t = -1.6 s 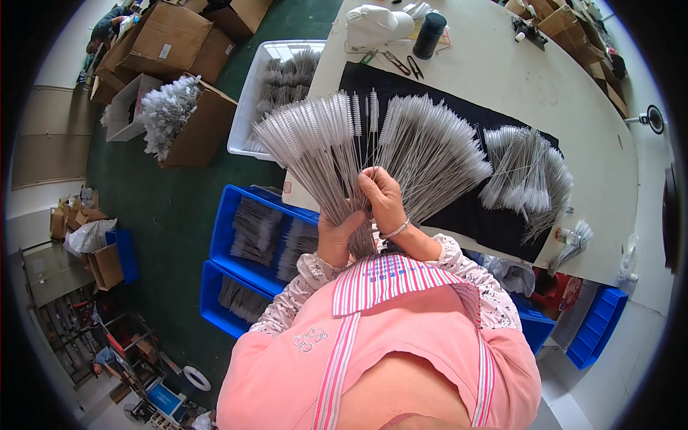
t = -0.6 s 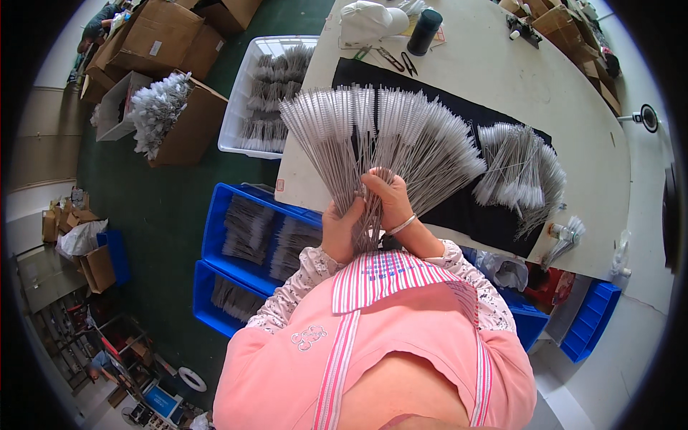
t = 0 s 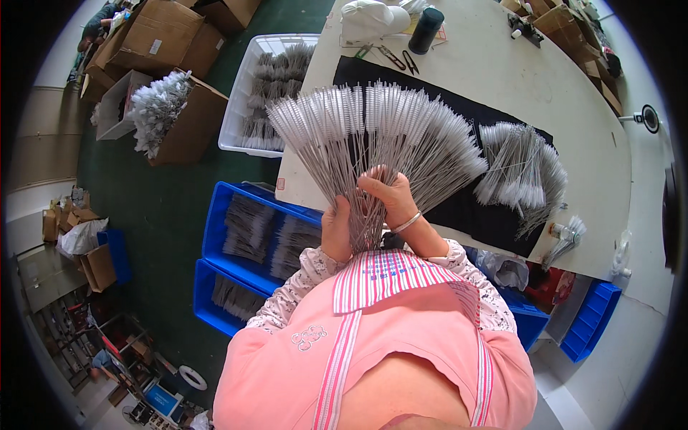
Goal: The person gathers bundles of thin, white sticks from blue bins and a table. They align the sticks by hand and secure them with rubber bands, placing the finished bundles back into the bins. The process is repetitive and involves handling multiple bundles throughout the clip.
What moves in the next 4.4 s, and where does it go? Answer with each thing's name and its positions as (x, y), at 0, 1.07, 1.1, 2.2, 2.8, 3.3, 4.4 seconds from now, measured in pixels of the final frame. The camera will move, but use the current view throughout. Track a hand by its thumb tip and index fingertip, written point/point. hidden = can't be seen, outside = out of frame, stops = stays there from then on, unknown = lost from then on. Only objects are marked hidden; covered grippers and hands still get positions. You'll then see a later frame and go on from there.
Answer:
bundle of white wire brushes: (350, 156) (354, 154) (354, 154) (385, 151) (535, 204) (566, 274) (561, 248)
left hand: (339, 197)/(358, 191) (352, 203)/(349, 198) (349, 201)/(350, 197) (393, 234)/(390, 216) (473, 248)/(478, 219) (546, 275)/(541, 263) (565, 258)/(556, 256)
right hand: (364, 179)/(366, 179) (374, 175)/(370, 172) (374, 175)/(368, 170) (371, 202)/(356, 186) (513, 210)/(512, 206) (563, 264)/(559, 268) (562, 257)/(549, 255)

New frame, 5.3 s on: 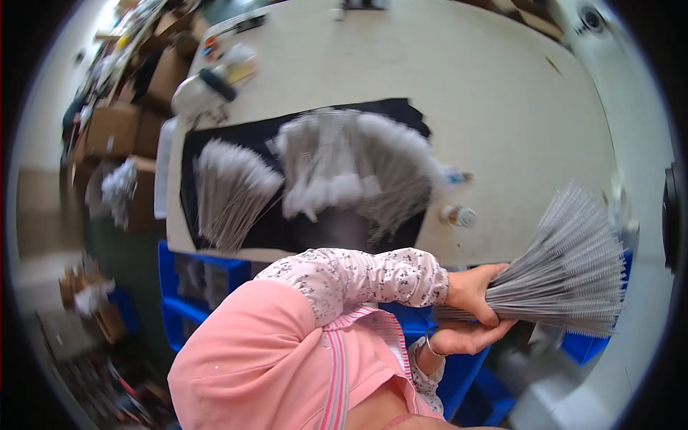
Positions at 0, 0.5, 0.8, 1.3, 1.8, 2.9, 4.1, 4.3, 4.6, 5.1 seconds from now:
bundle of white wire brushes: (543, 282) (157, 236) (133, 265) (135, 296) (153, 340) (192, 345) (193, 330) stops
left hand: (495, 326)/(524, 283) (229, 241)/(251, 224) (161, 238)/(169, 238) (145, 274)/(155, 263) (169, 315)/(176, 308) (206, 353)/(203, 346) (212, 336)/(201, 327) (221, 338)/(211, 337) (232, 341)/(225, 344) (202, 313)/(197, 311)
right hand: (476, 355)/(519, 310) (220, 292)/(219, 246) (164, 291)/(153, 266) (160, 295)/(148, 284) (181, 330)/(171, 327) (214, 361)/(214, 354) (215, 355)/(216, 346) (213, 354)/(212, 345) (206, 349)/(206, 340) (207, 322)/(211, 314)

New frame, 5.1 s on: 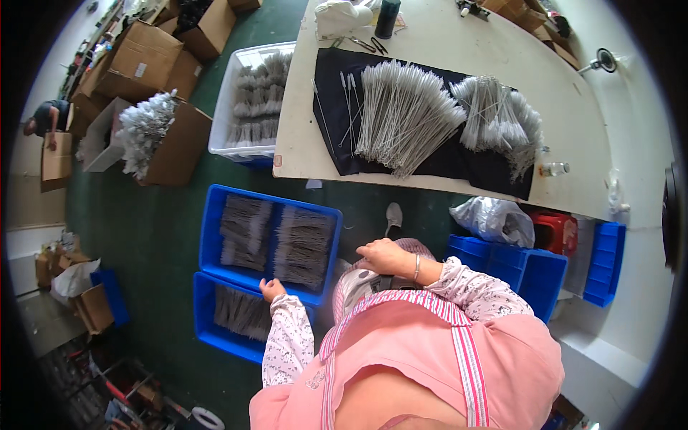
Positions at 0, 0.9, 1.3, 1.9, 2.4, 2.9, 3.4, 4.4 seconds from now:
bundle of white wire brushes: hidden hidden hidden hidden hidden (371, 109) (359, 108) (350, 105)
single white wire brush: (320, 105) (328, 95) (323, 87) (340, 78) hidden hidden hidden hidden
left hand: (275, 279)/(263, 279) (325, 146)/(319, 146) (323, 128)/(316, 130) (341, 118)/(333, 121) (379, 116)/(354, 119) (375, 126)/(360, 125) (368, 123)/(363, 121) (369, 124)/(364, 126)
right hand: (361, 267)/(365, 256) (432, 188)/(431, 177) (415, 175)/(417, 165) (399, 163)/(401, 153) (381, 141)/(383, 135) (382, 144)/(383, 136) (381, 134)/(383, 132) (376, 123)/(372, 120)

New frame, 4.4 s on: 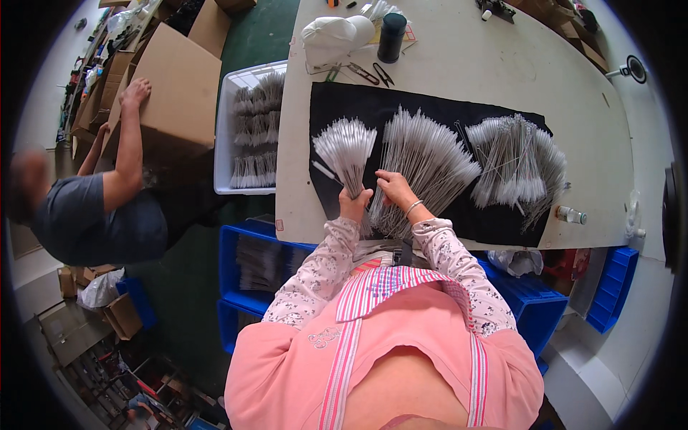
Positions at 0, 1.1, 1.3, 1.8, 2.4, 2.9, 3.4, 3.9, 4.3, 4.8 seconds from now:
bundle of white wire brushes: (349, 167) (239, 241) (252, 215) (310, 182) (361, 206) (354, 199) (347, 194) (340, 182) (354, 192) (360, 158)
left hand: (370, 190)/(364, 192) (299, 222)/(287, 225) (297, 209)/(289, 212) (335, 187)/(338, 187) (383, 208)/(380, 195) (365, 170)/(353, 160) (363, 157)/(351, 147) (362, 180)/(351, 169) (382, 250)/(391, 248) (360, 245)/(353, 207)
right hand: (379, 179)/(376, 172) (367, 175)/(365, 167) (343, 221)/(337, 193) (366, 244)/(366, 237) (368, 196)/(376, 227) (306, 186)/(304, 162) (307, 159)/(310, 131) (333, 163)/(329, 144) (363, 169)/(349, 193) (347, 185)/(352, 173)

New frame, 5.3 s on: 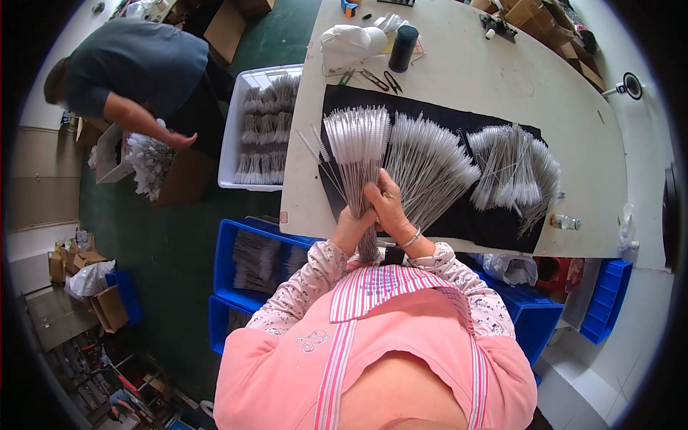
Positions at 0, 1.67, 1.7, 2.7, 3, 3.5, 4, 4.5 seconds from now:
bundle of white wire brushes: (360, 172) (392, 189) (391, 188) (405, 175) (405, 190) (398, 192) (389, 126) (356, 133)
left hand: (376, 210)/(375, 200) (357, 203)/(366, 194) (356, 202)/(368, 194) (364, 213)/(371, 202) (367, 228)/(374, 210) (394, 232)/(407, 219) (365, 158)/(354, 155) (343, 172)/(318, 165)
right hand: (365, 184)/(362, 173) (371, 182)/(371, 176) (372, 183)/(372, 177) (381, 182)/(367, 182) (388, 183)/(371, 175) (389, 197)/(364, 171) (420, 145)/(410, 147) (412, 206)/(409, 208)

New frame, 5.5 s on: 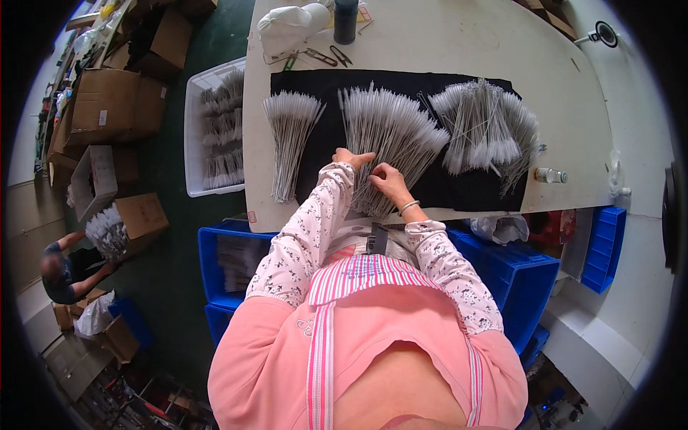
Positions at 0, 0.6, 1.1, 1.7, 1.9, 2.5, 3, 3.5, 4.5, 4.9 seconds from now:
bundle of white wire brushes: hidden (353, 129) (346, 131) (337, 131) (334, 132) (285, 182) (302, 158) (322, 155) (343, 179) (323, 146)
left hand: (372, 155)/(344, 155) (361, 157)/(350, 150) (357, 157)/(349, 147) (354, 160)/(338, 148) (353, 161)/(340, 153) (327, 196)/(323, 197) (331, 178)/(316, 171) (340, 180)/(325, 171) (367, 200)/(379, 184) (343, 153)/(337, 144)
right hand: (372, 177)/(375, 174) (373, 178)/(375, 175) (374, 173)/(376, 166) (370, 160)/(363, 154) (364, 169)/(358, 166) (366, 170)/(362, 162) (355, 165)/(333, 178) (330, 201)/(331, 188) (348, 204)/(353, 207) (319, 118)/(329, 131)

